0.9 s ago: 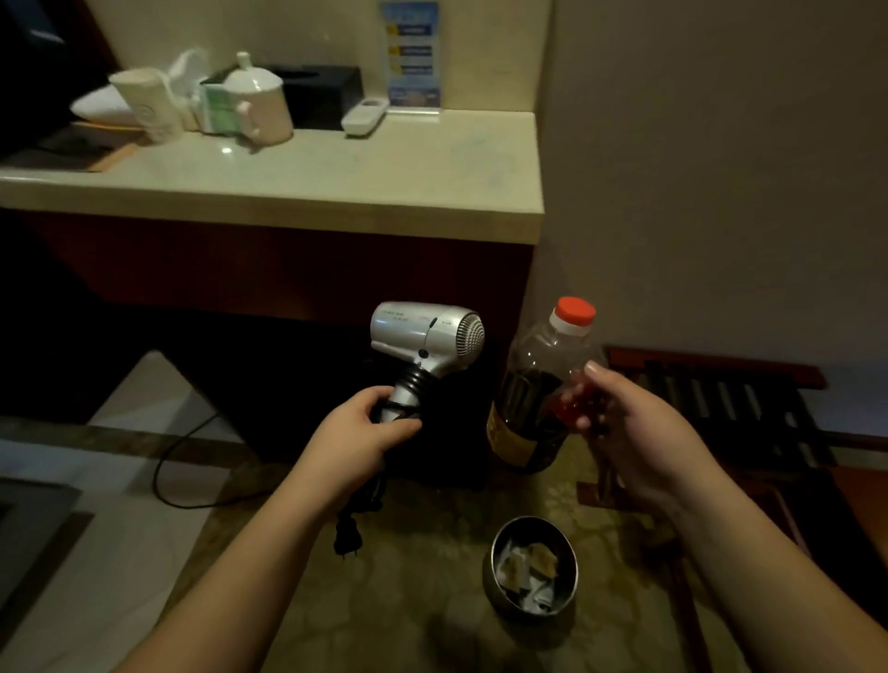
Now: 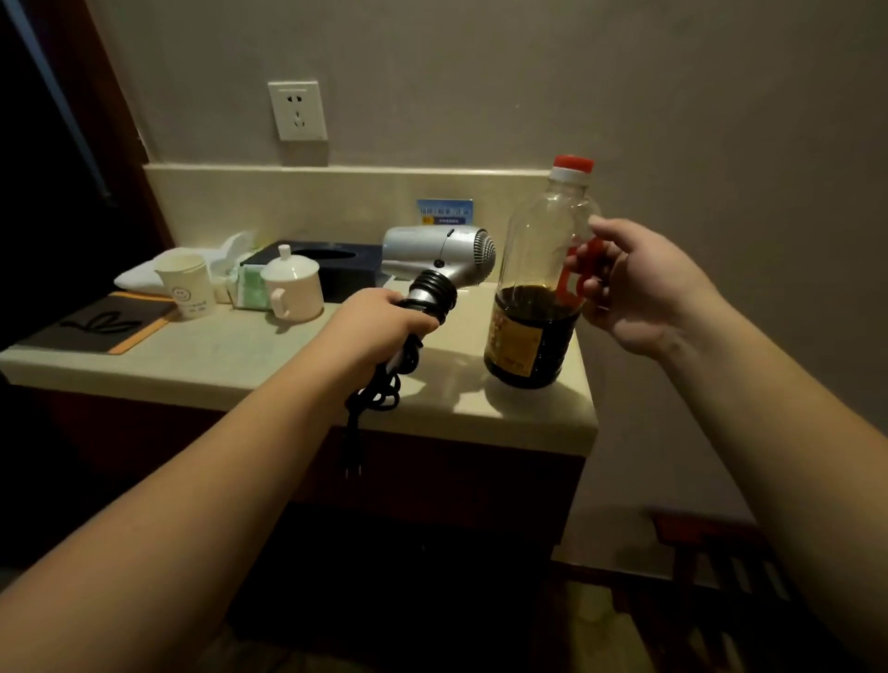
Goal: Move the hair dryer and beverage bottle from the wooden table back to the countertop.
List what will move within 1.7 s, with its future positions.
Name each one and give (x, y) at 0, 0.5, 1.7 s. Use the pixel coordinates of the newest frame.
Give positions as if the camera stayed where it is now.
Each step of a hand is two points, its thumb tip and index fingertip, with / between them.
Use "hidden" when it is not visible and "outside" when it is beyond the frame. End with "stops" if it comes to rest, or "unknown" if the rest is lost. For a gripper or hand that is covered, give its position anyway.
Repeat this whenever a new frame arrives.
silver hair dryer with black cord: (434, 272) (442, 285) (451, 281)
red-capped plastic bottle of dark beverage: (542, 282) (540, 239) (515, 232)
left hand: (436, 327)/(428, 323) (454, 312)/(435, 312) (460, 300)/(434, 304)
right hand: (587, 220)/(577, 248) (563, 192)/(549, 211) (530, 192)/(526, 208)

